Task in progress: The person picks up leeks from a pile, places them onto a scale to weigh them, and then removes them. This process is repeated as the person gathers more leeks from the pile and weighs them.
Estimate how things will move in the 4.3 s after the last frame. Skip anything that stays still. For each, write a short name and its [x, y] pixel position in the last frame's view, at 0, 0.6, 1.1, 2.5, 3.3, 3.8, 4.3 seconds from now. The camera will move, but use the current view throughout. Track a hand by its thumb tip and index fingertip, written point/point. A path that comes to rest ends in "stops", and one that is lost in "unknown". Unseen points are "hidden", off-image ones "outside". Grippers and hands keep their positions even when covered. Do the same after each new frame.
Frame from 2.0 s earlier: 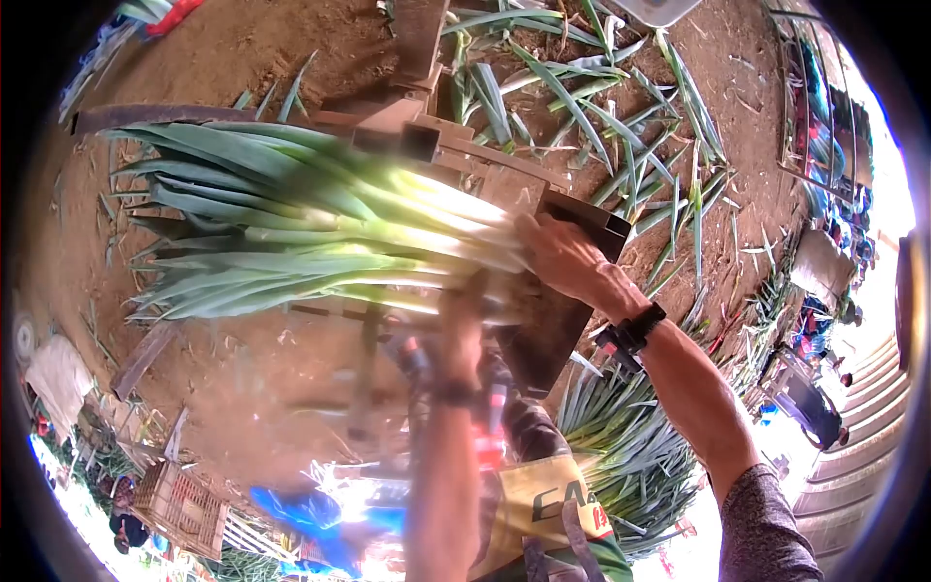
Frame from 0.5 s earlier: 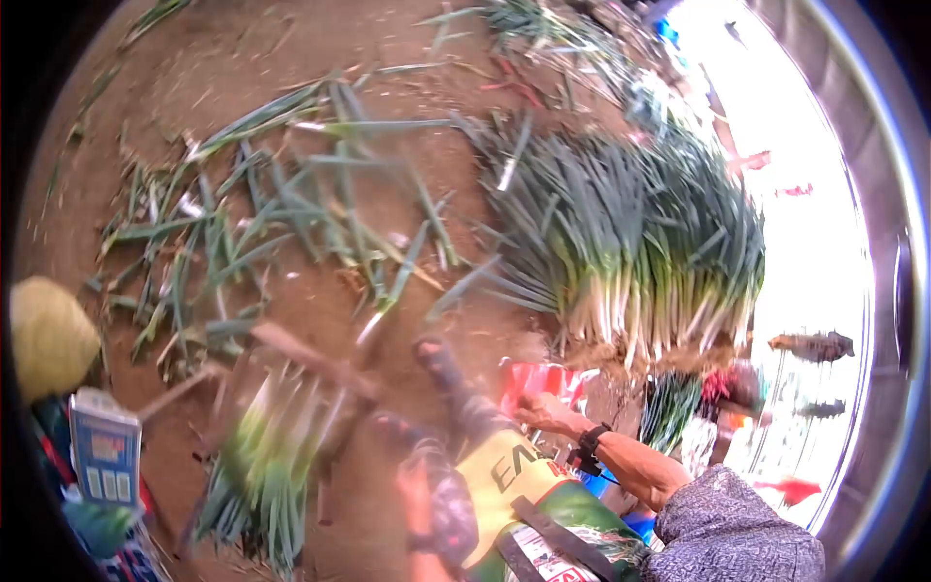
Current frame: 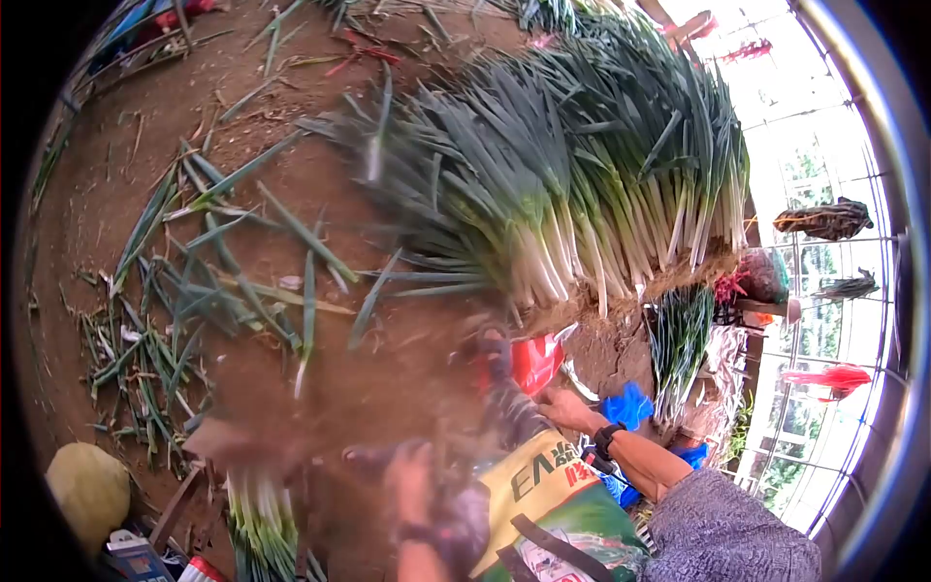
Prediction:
bunch of long leeks: hidden [544, 193] [544, 193] [556, 198] [564, 252] [257, 443] outside
left hand: [425, 448]/[421, 442] [562, 306]/[546, 302] [561, 276]/[545, 280] [584, 256]/[565, 259] [621, 372]/[598, 369] outside/[369, 577] unknown
right hand: [537, 406]/[538, 400] [590, 275]/[591, 271] [569, 258]/[581, 252] [598, 266]/[589, 271] [632, 404]/[623, 382] outside unknown

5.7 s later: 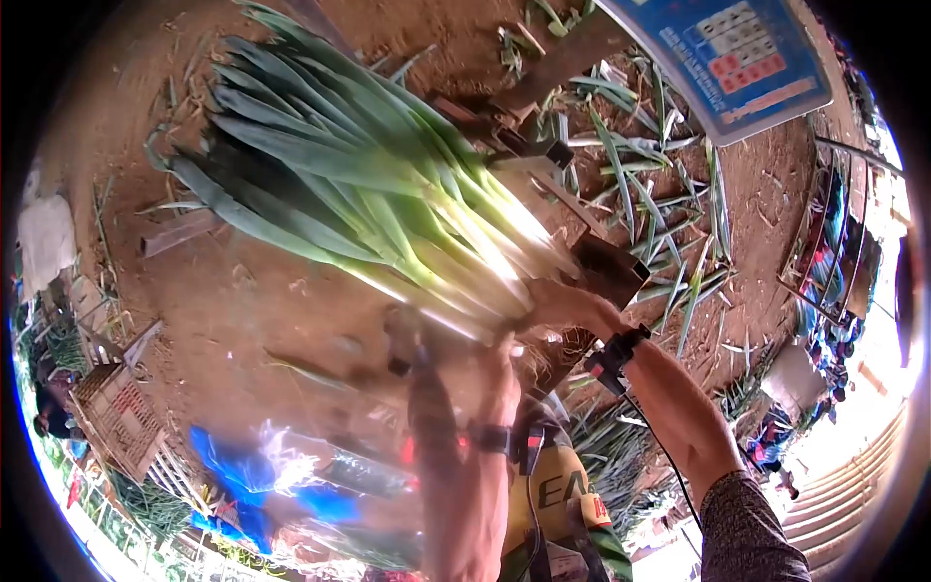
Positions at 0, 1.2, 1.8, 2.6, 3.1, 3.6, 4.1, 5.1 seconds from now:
bunch of long leeks: [400, 211] [410, 203] [410, 189] [420, 217] [405, 203] stops
left hand: [504, 330]/[504, 324] [405, 360]/[399, 344] [412, 202]/[410, 175] [425, 220]/[435, 184] [438, 198]/[451, 162] [417, 209]/[416, 183] [404, 203]/[406, 168] [349, 420]/[343, 415]
right hand: [508, 330]/[517, 298] [549, 273]/[552, 249] [544, 263]/[551, 260] [555, 278]/[555, 258] [540, 323]/[538, 315] [543, 307]/[538, 293] [554, 271]/[570, 226] [571, 364]/[578, 351]

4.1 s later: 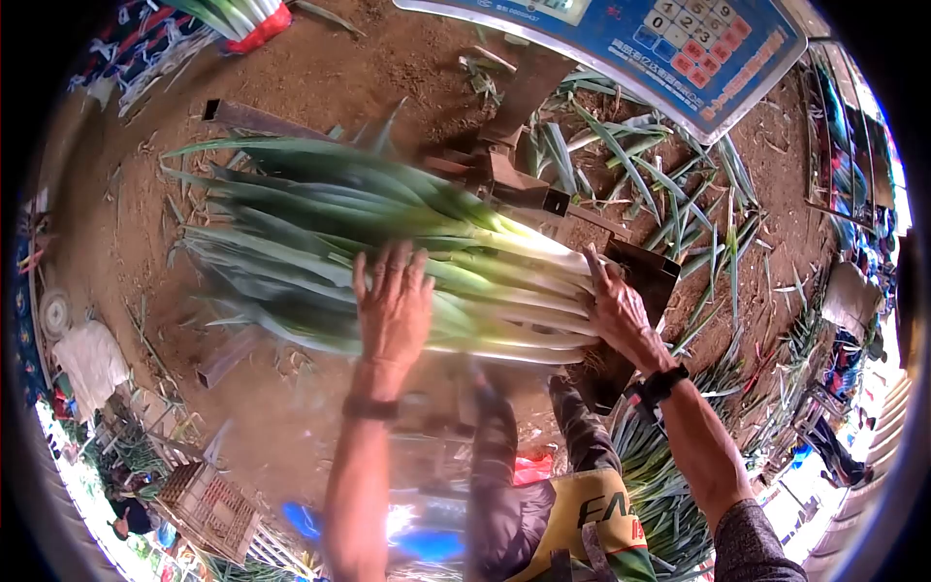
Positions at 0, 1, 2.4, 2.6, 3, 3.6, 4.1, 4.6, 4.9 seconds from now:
left hand: [428, 281]/[418, 250] [433, 478]/[427, 474] [566, 539]/[564, 529] [583, 534]/[582, 521] [615, 551]/[612, 535] [604, 541]/[599, 531] [611, 540]/[604, 535] [607, 515]/[600, 498] [603, 511]/[599, 497]
right hand: [588, 294]/[591, 248] [623, 382]/[628, 367] [614, 543]/[610, 535] [595, 545]/[591, 544] [582, 577]/[579, 567] [567, 573]/[560, 569] [597, 555]/[593, 550] [597, 519]/[599, 518] [595, 512]/[596, 514]

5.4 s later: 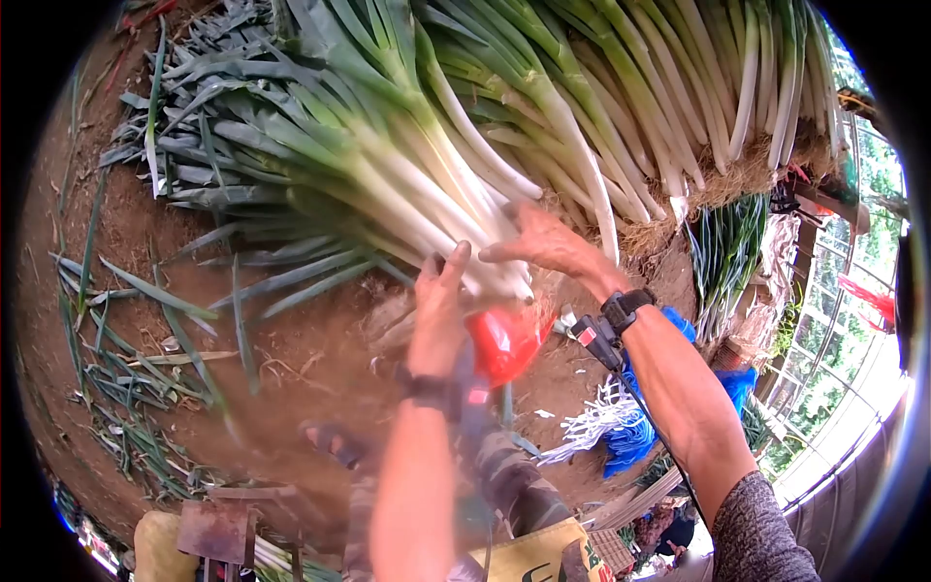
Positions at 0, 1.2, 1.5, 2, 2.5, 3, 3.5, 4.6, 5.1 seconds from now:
bunch of leeks with shorter leaves: [386, 160] hidden hidden hidden hidden hidden outside [286, 552] [296, 555]
left hand: [468, 246]/[451, 247] outside unknown
right hand: [485, 253]/[507, 207] outside unknown

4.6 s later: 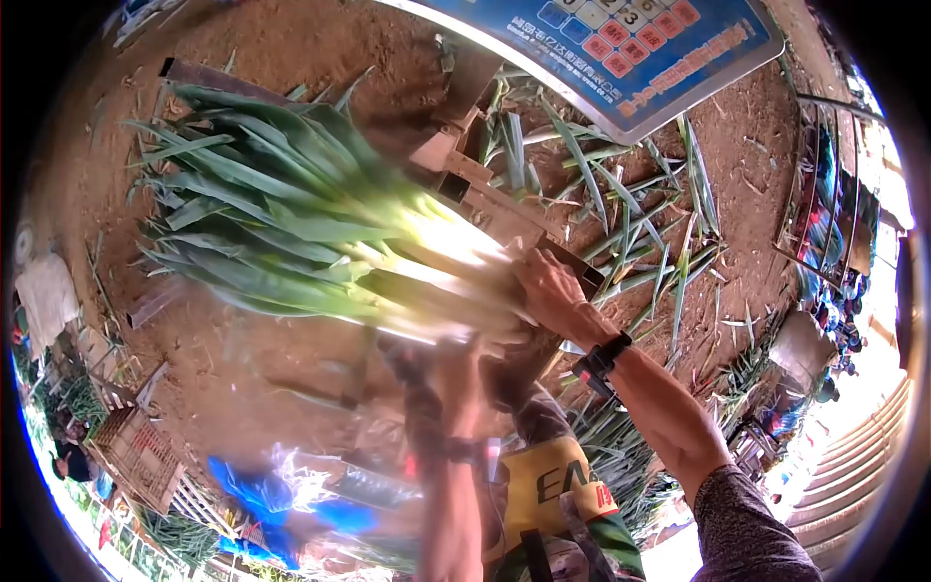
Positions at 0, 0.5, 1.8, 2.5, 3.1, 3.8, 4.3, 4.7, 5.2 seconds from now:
bunch of leeks with shorter leaves: [364, 259] [345, 263] [339, 243] [352, 235] [363, 236] stops
left hand: [479, 339]/[463, 335] [432, 337]/[425, 336] [370, 227]/[357, 187] [379, 255]/[376, 205] [394, 256]/[417, 226] [401, 244]/[413, 215] [400, 259]/[404, 224] [413, 235]/[404, 214] [404, 232]/[406, 192]
right hand: [516, 283]/[517, 267] [508, 326]/[506, 322] [488, 315]/[491, 264] [498, 322]/[509, 293] [503, 311]/[520, 294] [515, 291]/[512, 289] [507, 296]/[505, 299] [505, 298]/[503, 297] [511, 286]/[512, 275]

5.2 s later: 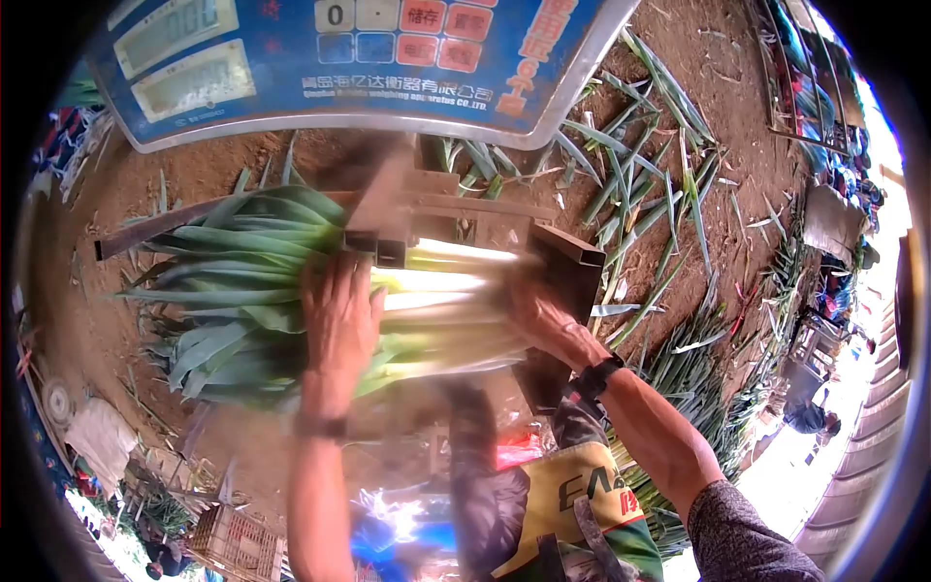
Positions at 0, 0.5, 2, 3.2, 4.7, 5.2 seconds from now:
bunch of leeks with shorter leaves: [349, 306] [328, 306] stops
loose green leek leaf: hidden hidden [208, 368] outside outside hidden
left hand: [380, 292]/[364, 253] [352, 315]/[329, 276] [196, 419]/[183, 411] outside outside unknown
right hand: [512, 294]/[510, 281] [508, 306]/[507, 252] [503, 337]/[497, 290] outside/[495, 570] outside unknown

